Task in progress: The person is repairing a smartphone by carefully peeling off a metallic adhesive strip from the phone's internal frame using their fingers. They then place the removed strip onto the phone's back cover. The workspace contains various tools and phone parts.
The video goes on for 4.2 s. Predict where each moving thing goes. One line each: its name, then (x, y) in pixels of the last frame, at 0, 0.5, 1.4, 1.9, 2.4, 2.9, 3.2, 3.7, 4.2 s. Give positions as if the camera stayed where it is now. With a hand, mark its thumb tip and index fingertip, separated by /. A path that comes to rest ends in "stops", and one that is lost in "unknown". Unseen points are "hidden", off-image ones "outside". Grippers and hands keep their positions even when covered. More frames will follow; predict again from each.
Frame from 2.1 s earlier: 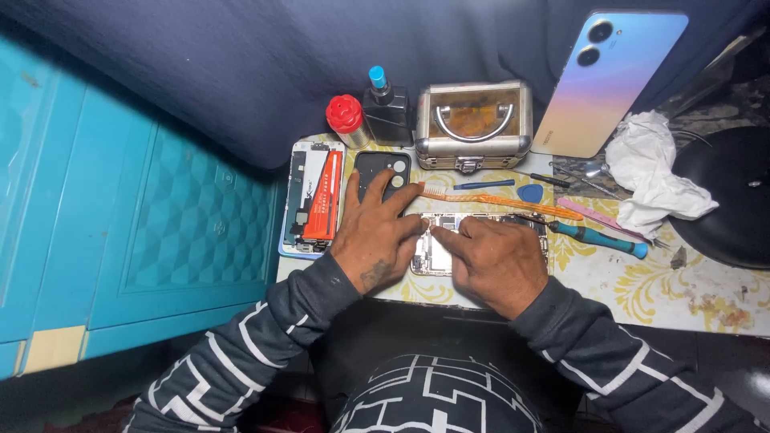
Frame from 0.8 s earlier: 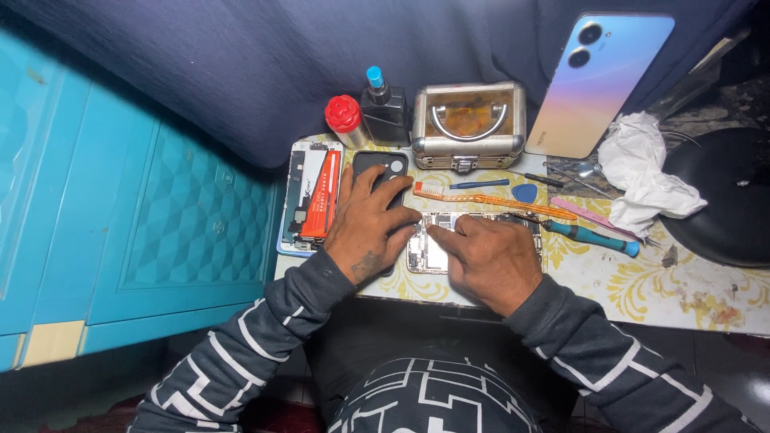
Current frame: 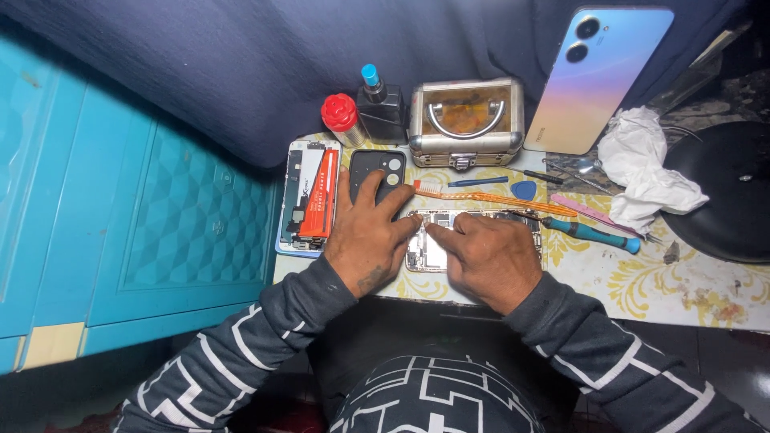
left hand: (407, 235)/(417, 224) (406, 231)/(420, 225) (406, 221)/(413, 221) (401, 217)/(405, 212) (404, 236)/(406, 221) (401, 235)/(406, 225) (401, 232)/(407, 224) (405, 223)/(409, 220) (405, 222)/(406, 217)
right hand: (452, 236)/(434, 232) (449, 239)/(433, 234) (449, 240)/(432, 233) (449, 238)/(433, 233) (441, 239)/(422, 230) stops

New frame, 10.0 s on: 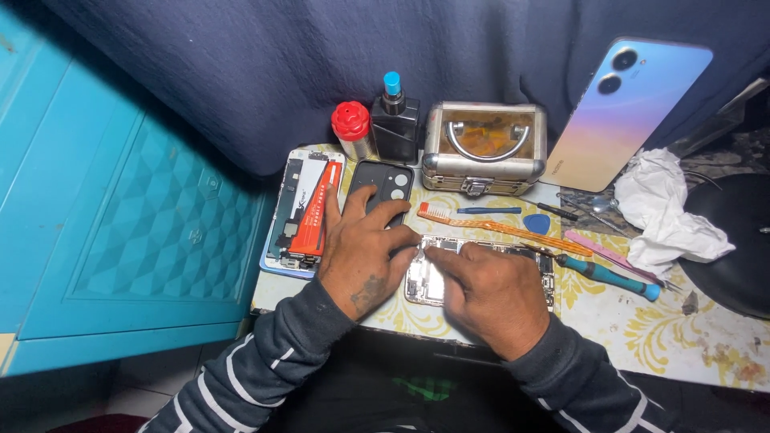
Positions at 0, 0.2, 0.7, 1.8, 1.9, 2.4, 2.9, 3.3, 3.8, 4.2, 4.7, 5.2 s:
left hand: (411, 250)/(412, 243) (410, 249)/(413, 243) (410, 250)/(415, 240) (410, 252)/(414, 245) (410, 251)/(414, 246) (411, 248)/(415, 243) (413, 252)/(417, 242) (412, 244)/(416, 238) (417, 252)/(418, 243) (415, 249)/(418, 240) (413, 250)/(423, 239) (421, 251)/(429, 243)

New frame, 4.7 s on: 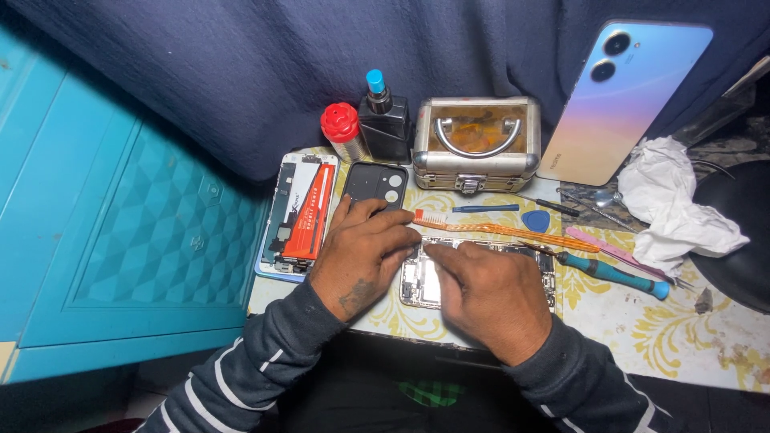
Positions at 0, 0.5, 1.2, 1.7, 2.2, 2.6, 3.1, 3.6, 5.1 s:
left hand: (407, 251)/(417, 240) (415, 251)/(423, 243) (409, 251)/(417, 245) (410, 252)/(417, 247) (402, 256)/(416, 247) (397, 273)/(417, 244) (409, 264)/(419, 255) (407, 264)/(418, 256) (406, 253)/(412, 244)

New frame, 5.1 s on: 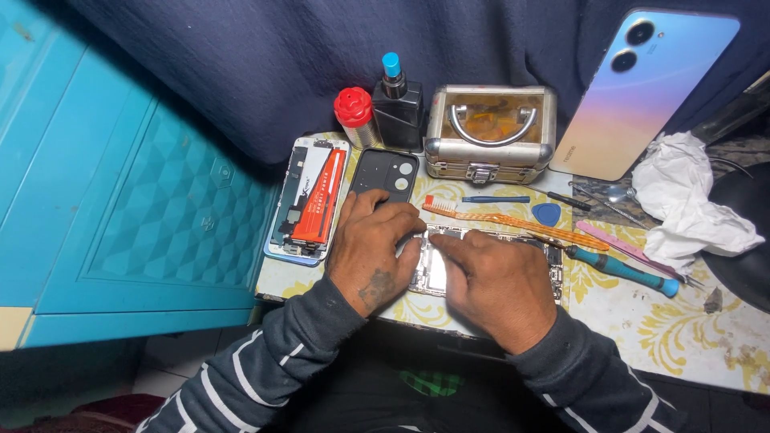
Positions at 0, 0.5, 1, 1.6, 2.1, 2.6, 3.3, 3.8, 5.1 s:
left hand: (414, 241)/(420, 232) (413, 239)/(420, 232) (414, 240)/(418, 233) (414, 239)/(419, 232) (414, 239)/(423, 236) (414, 239)/(423, 238) (415, 253)/(425, 244) (422, 251)/(425, 250) (398, 234)/(421, 237)

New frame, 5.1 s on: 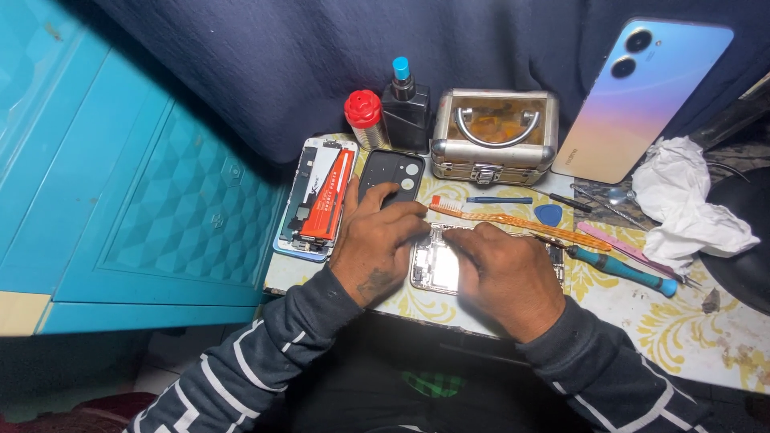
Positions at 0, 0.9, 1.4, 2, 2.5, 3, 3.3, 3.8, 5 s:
left hand: (402, 230)/(425, 234) (420, 240)/(429, 229) (426, 235)/(426, 233) (424, 231)/(430, 228) (423, 234)/(427, 230) (423, 234)/(427, 232) (425, 236)/(427, 231) (423, 237)/(427, 235) (427, 254)/(429, 240)

